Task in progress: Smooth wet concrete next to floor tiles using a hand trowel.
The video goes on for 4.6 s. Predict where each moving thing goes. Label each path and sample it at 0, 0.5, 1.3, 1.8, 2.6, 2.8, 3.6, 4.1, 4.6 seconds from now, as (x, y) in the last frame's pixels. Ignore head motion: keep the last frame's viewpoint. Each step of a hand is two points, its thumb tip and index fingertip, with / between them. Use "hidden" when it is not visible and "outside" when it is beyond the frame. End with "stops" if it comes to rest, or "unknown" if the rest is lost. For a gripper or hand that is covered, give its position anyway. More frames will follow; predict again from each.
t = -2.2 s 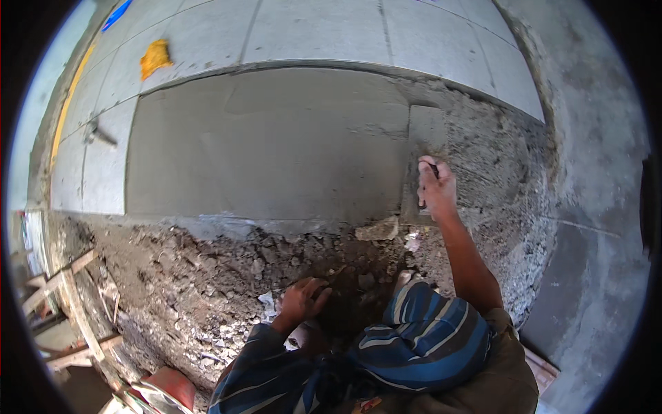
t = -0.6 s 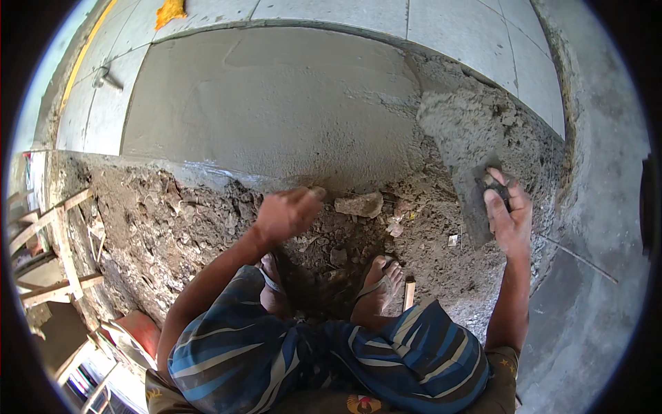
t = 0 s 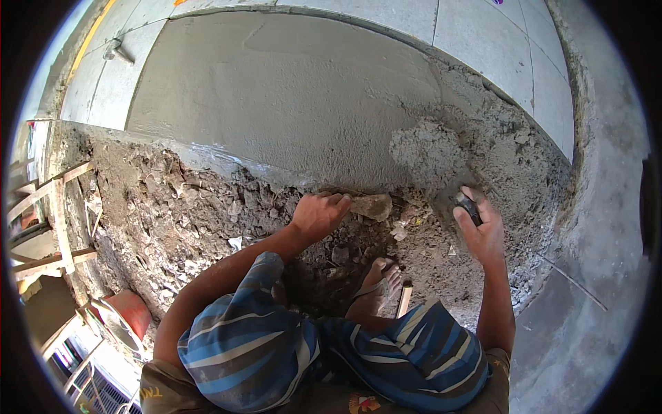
rectangular steel hand trowel: (451, 193) (444, 190) (439, 186) (433, 178) (373, 187) (446, 199) (470, 173) (410, 108) (424, 108)
left hand: (346, 210)/(342, 206) (349, 207)/(343, 204) (336, 196)/(334, 190) (337, 195)/(334, 188) (310, 263)/(307, 256) (308, 261)/(305, 254) (307, 256)/(303, 247) stops
right hand: (457, 210)/(464, 192) (449, 208)/(458, 189) (436, 219)/(442, 196) (432, 211)/(441, 185) (376, 213)/(388, 203) (449, 207)/(457, 203) (473, 172)/(479, 170) (413, 102)/(422, 105) (429, 100)/(433, 107)

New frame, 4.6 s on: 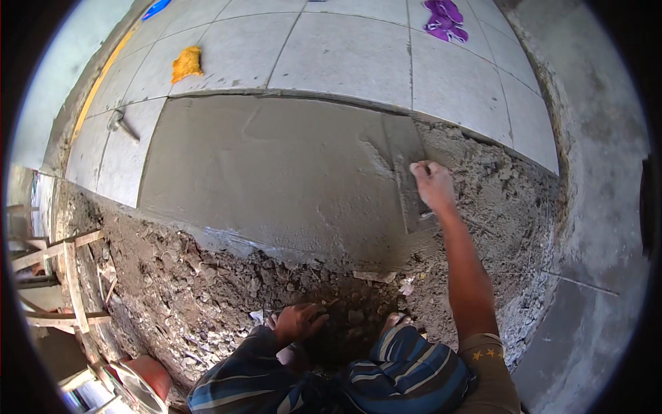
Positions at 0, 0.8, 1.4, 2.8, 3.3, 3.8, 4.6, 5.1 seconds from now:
rectangular steel hand trowel: (411, 172) (421, 174) (293, 166) (313, 210) (244, 213) (337, 156) (335, 200) (391, 213)
right hand: (414, 164)/(418, 168) (423, 169)/(431, 170) (290, 164)/(300, 156) (311, 211)/(322, 199) (245, 222)/(257, 212) (336, 152)/(348, 143) (338, 199)/(345, 188) (398, 229)/(407, 222)

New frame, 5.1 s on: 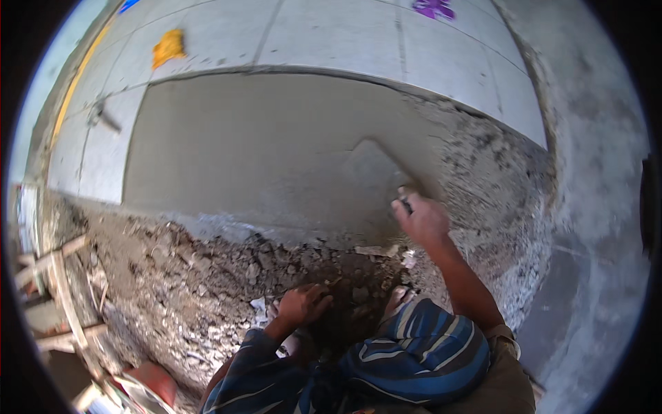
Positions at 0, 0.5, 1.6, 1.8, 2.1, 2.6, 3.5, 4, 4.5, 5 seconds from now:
rectangular steel hand trowel: (389, 186) (520, 237) (461, 205) (455, 203) (448, 204) (466, 254) (422, 242) (418, 234) (472, 230) (353, 241)
left hand: (330, 301)/(324, 292) (317, 300)/(312, 295) (320, 295)/(314, 290) (321, 294)/(315, 290) (321, 281)/(315, 279) (317, 304)/(314, 299) (322, 300)/(316, 294) (319, 299)/(314, 294) (322, 298)/(315, 292) (324, 296)/(317, 291)
right hand: (397, 202)/(404, 195) (523, 235)/(526, 242) (459, 226)/(467, 208) (456, 228)/(457, 212) (451, 229)/(451, 212) (469, 263)/(475, 253) (425, 263)/(432, 251) (423, 244)/(428, 236) (476, 234)/(482, 229) (362, 262)/(367, 243)

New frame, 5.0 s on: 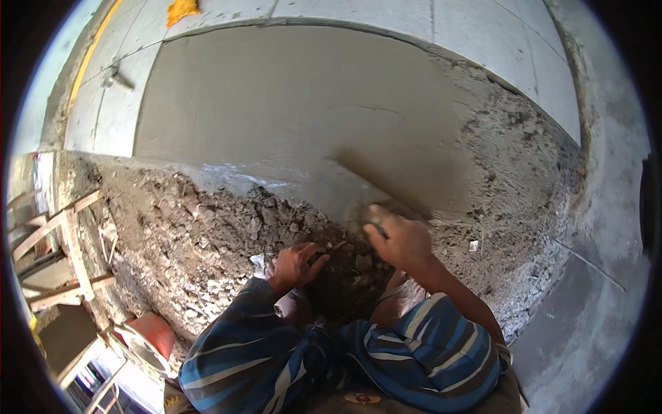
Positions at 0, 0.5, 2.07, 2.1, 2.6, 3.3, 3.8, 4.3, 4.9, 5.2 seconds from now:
rectangular steel hand trowel: (362, 203) (483, 180) (325, 146) (315, 148) (291, 157) (329, 148) (241, 141) (392, 133) (356, 107) (322, 101)
right hand: (368, 227)/(377, 206) (484, 186)/(490, 184) (328, 149)/(336, 133) (319, 149)/(326, 133) (297, 162)/(305, 148) (346, 148)/(344, 133) (235, 153)/(233, 146) (391, 145)/(391, 137) (358, 111)/(351, 105) (313, 98)/(308, 99)

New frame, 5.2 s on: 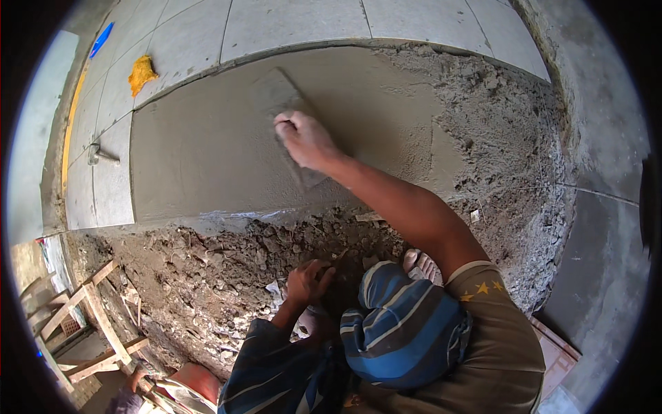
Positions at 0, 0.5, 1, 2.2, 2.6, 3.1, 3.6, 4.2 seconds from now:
rectangular steel hand trowel: (290, 126) (492, 139) (502, 129) (338, 155) (354, 151) (407, 107) (375, 114) (410, 106)
right hand: (280, 126)/(277, 128) (493, 141)/(492, 135) (503, 114)/(510, 117) (356, 144)/(348, 128) (372, 160)/(367, 135) (398, 142)/(414, 110) (378, 129)/(389, 115) (412, 100)/(423, 100)

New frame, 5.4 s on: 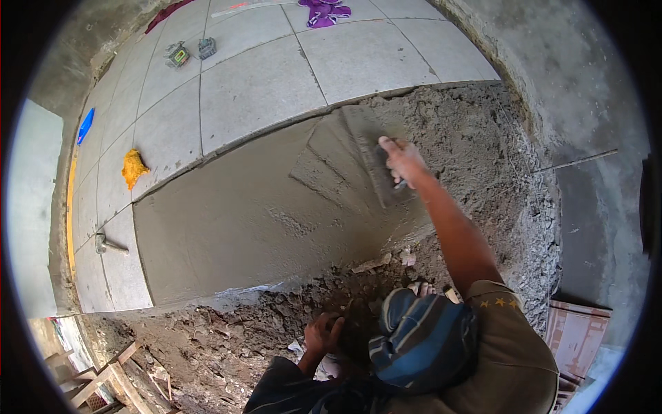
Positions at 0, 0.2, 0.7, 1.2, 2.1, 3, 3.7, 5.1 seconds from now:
rectangular steel hand trowel: (374, 153) (358, 165) (395, 164) (374, 156) (322, 217) (309, 190) (512, 192) (493, 142)
left hand: (343, 322)/(338, 318) (342, 320)/(336, 317) (342, 320)/(336, 316) (340, 320)/(334, 318) (343, 319)/(337, 315) (341, 320)/(335, 317) (338, 327)/(334, 322) (387, 311)/(381, 300)
right hand: (382, 138)/(383, 150) (361, 162)/(371, 160) (400, 153)/(407, 154) (373, 151)/(380, 147) (331, 230)/(336, 214) (303, 204)/(309, 192) (518, 183)/(520, 196) (498, 134)/(498, 150)

